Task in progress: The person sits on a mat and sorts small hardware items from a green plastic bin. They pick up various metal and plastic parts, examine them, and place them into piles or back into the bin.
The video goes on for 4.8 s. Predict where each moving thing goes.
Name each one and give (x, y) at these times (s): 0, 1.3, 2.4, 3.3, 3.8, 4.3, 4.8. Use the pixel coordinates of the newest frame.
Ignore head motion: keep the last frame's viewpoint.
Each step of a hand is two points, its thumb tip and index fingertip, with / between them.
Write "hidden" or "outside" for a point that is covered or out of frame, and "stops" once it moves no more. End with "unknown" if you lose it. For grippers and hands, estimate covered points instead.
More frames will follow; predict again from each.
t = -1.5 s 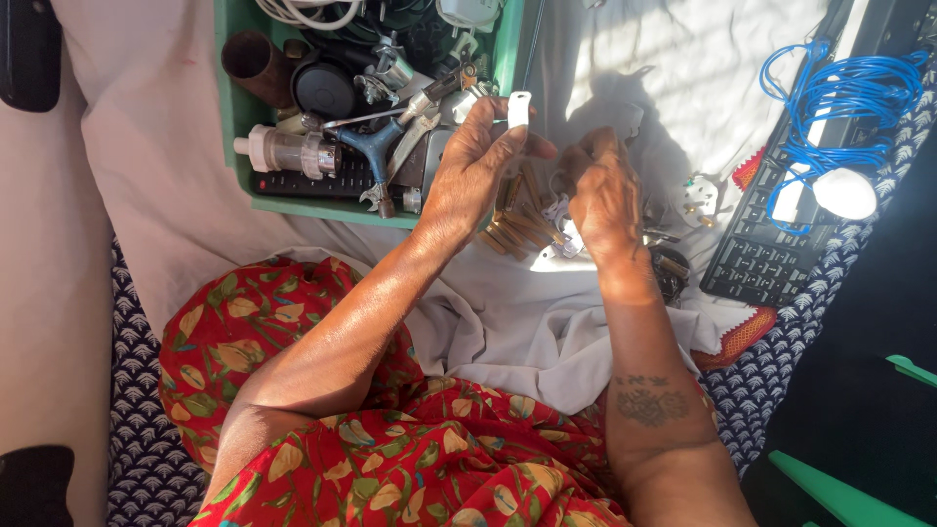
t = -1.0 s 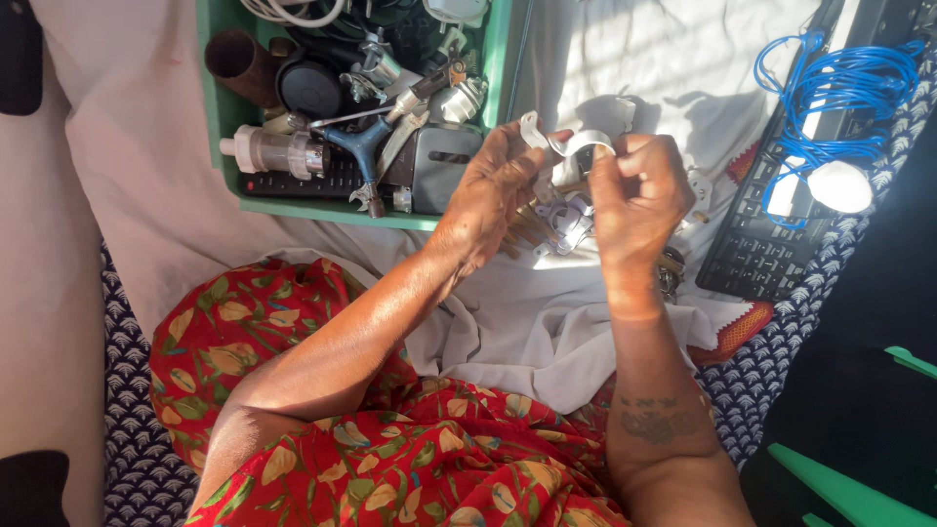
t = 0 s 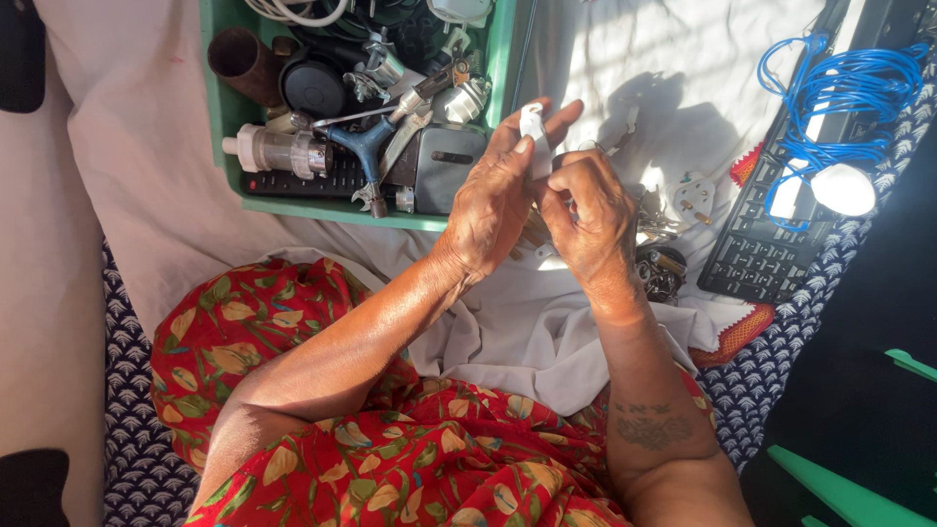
stack of white pipe clamps: (534, 139) (539, 146) (540, 143) (543, 145) (565, 157) (553, 159) (543, 154)
left hand: (521, 143)/(547, 106) (535, 148)/(551, 142) (549, 164)/(555, 145) (551, 172)/(561, 149) (556, 188)/(556, 149) (544, 154)/(575, 161) (554, 167)/(564, 159)
right hand: (543, 186)/(558, 184) (619, 152)/(630, 148) (584, 164)/(594, 142) (572, 162)/(567, 130) (590, 170)/(592, 134) (584, 171)/(579, 148) (574, 171)/(584, 136)

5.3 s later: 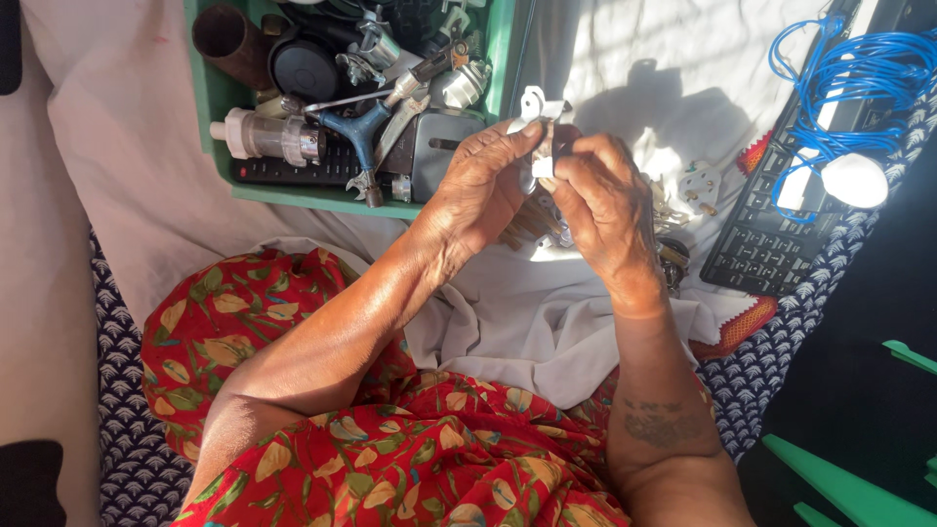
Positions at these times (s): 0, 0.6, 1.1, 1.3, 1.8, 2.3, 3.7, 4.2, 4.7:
stack of white pipe clamps: (537, 120) (508, 112) (494, 102) (511, 103) (533, 111) (531, 112) (536, 112) (545, 113) (552, 119)
left hand: (528, 130)/(553, 133) (532, 130)/(540, 122) (526, 122)/(536, 109) (510, 107)/(548, 114) (527, 126)/(574, 123) (529, 131)/(564, 101) (536, 134)/(557, 111) (543, 135)/(566, 124) (560, 154)/(586, 121)
right hand: (546, 178)/(557, 168) (541, 188)/(559, 177) (537, 173)/(538, 169) (571, 162)/(571, 150) (549, 175)/(549, 168) (560, 174)/(566, 123) (570, 159)/(580, 136) (568, 156)/(583, 135) (564, 166)/(576, 136)

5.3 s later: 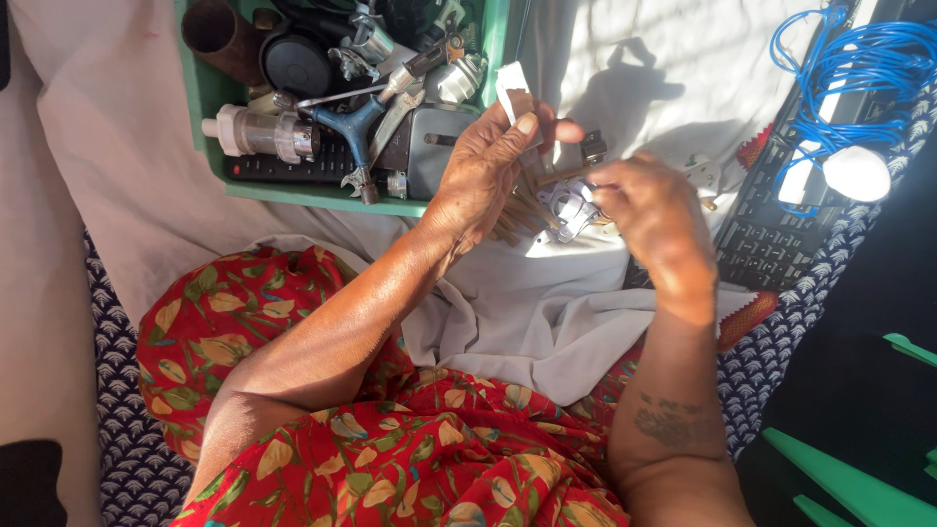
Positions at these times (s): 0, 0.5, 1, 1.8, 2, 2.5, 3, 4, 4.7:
stack of white pipe clamps: (515, 100) (519, 101) (533, 118) (547, 125) (545, 125) (556, 131) (541, 145) (552, 153) (559, 138)
white pipe clamp: hidden hidden (614, 125) (575, 139) (570, 135) (583, 134) (644, 119) hidden hidden
left hand: (530, 121)/(552, 119) (527, 115)/(551, 121) (519, 116)/(569, 127) (547, 150)/(570, 127) (549, 151)/(567, 134) (553, 153)/(582, 131) (530, 134)/(561, 118) (543, 134)/(581, 128) (546, 140)/(574, 125)
right hand: (598, 192)/(597, 174) (586, 183)/(581, 176) (613, 139)/(625, 124) (570, 164)/(581, 121) (576, 160)/(583, 120) (566, 162)/(592, 110) (619, 148)/(652, 104) (567, 170)/(594, 120) (567, 167)/(612, 110)

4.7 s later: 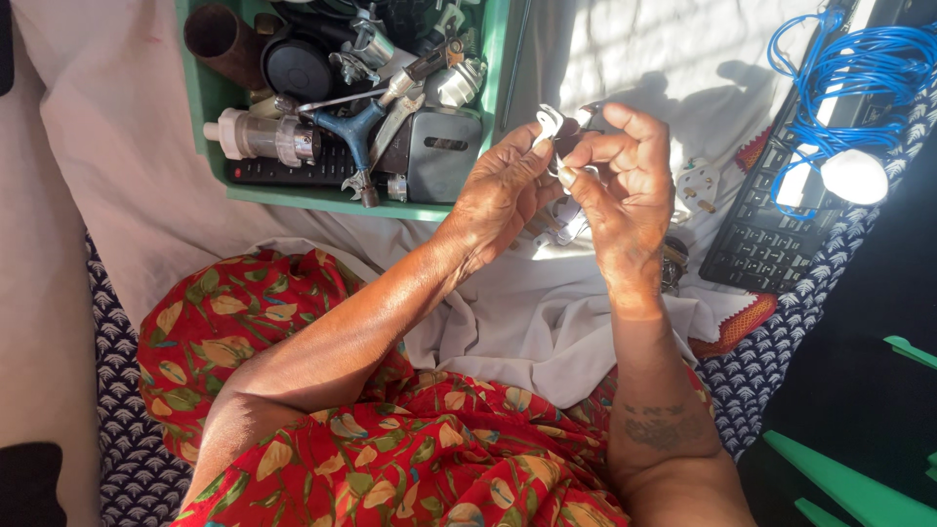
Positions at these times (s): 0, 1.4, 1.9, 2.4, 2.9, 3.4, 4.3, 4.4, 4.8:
stack of white pipe clamps: (556, 141) (549, 133) (548, 122) (557, 133) (555, 128) (534, 114) (546, 114) (543, 115) (522, 118)
left hand: (544, 143)/(572, 127) (547, 147)/(557, 133) (543, 142)/(550, 129) (552, 169)/(545, 156) (542, 148)/(544, 138) (534, 136)/(534, 125) (515, 132)/(552, 119) (508, 128)/(546, 121) (527, 140)/(535, 119)
right hand: (565, 169)/(609, 112) (616, 128)/(633, 121) (592, 150)/(619, 100) (562, 162)/(572, 157) (559, 159)/(577, 131) (600, 147)/(597, 140) (555, 156)/(564, 145) (549, 158)/(561, 149) (537, 186)/(535, 163)

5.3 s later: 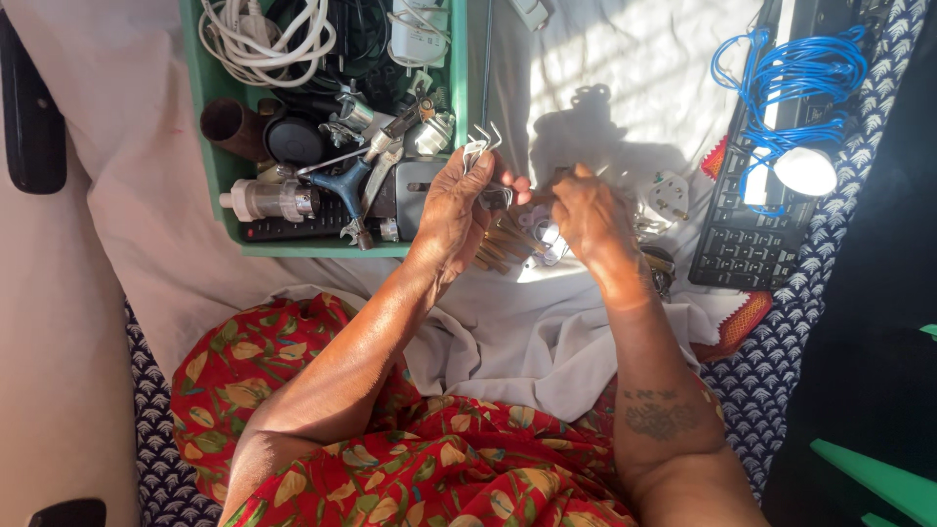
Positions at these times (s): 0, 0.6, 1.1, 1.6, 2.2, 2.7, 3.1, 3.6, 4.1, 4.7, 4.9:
stack of white pipe clamps: (486, 164) (495, 163) (525, 179) (529, 184) (453, 145) (476, 154) (480, 156) (491, 160) (504, 170) (503, 159) (504, 157)
white pipe clamp: hidden hidden hidden hidden hidden hidden (545, 231) (555, 189) (535, 156) hidden hidden
wooden clothes peg: (539, 198) hidden hidden hidden (534, 183) (555, 156) stops
left hand: (485, 154)/(495, 164) (482, 151)/(504, 158) (523, 185)/(505, 166) (545, 212)/(522, 157) (462, 139)/(461, 129) (477, 147)/(484, 129) (479, 152)/(484, 132) (476, 147)/(496, 134) (513, 178)/(517, 151) (504, 167)/(497, 128) (512, 176)/(499, 131)
right hand: (559, 202)/(558, 195) (537, 208)/(527, 192) (551, 176)/(554, 173) (546, 178)/(548, 177) (558, 195)/(558, 183) (556, 220)/(562, 214) (547, 228)/(559, 218) (547, 210)/(555, 190) (530, 183)/(531, 181) (502, 224)/(501, 192) (513, 205)/(510, 177)

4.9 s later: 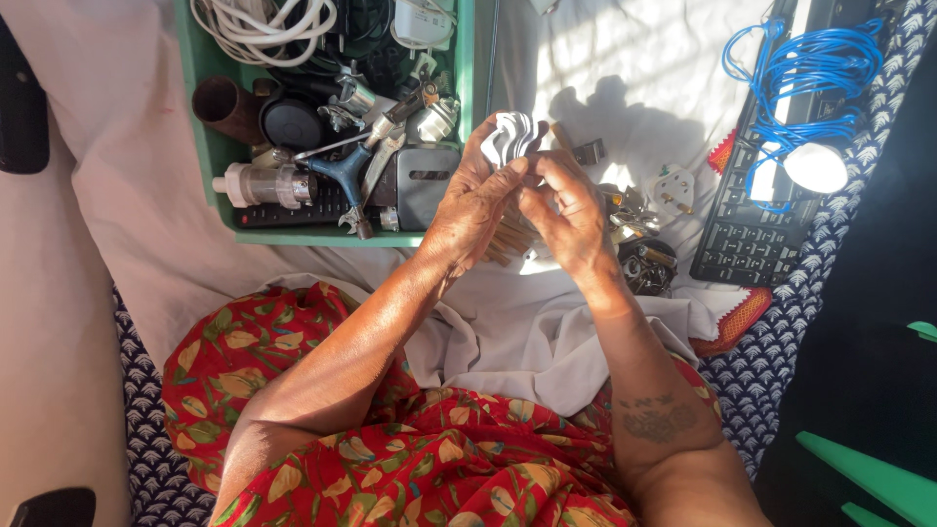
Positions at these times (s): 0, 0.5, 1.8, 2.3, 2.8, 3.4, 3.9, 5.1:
stack of white pipe clamps: (509, 142) (482, 138) (521, 153) (518, 156) (505, 155) (500, 146) (501, 148) (484, 146)
white pipe clamp: hidden hidden (593, 119) (593, 119) (593, 119) (577, 133) (564, 143) hidden
left hand: (518, 163)/(505, 114) (481, 134)/(497, 132) (520, 169)/(528, 147) (525, 182)/(518, 157) (525, 175)/(513, 138) (512, 161)/(515, 141) (509, 161)/(515, 134) (495, 146)/(503, 138)
right hand: (519, 193)/(516, 163) (557, 208)/(558, 199) (545, 181)/(543, 169) (551, 182)/(540, 160) (542, 197)/(525, 157) (571, 142)/(569, 127) (566, 168)/(572, 163) (565, 202)/(572, 200)

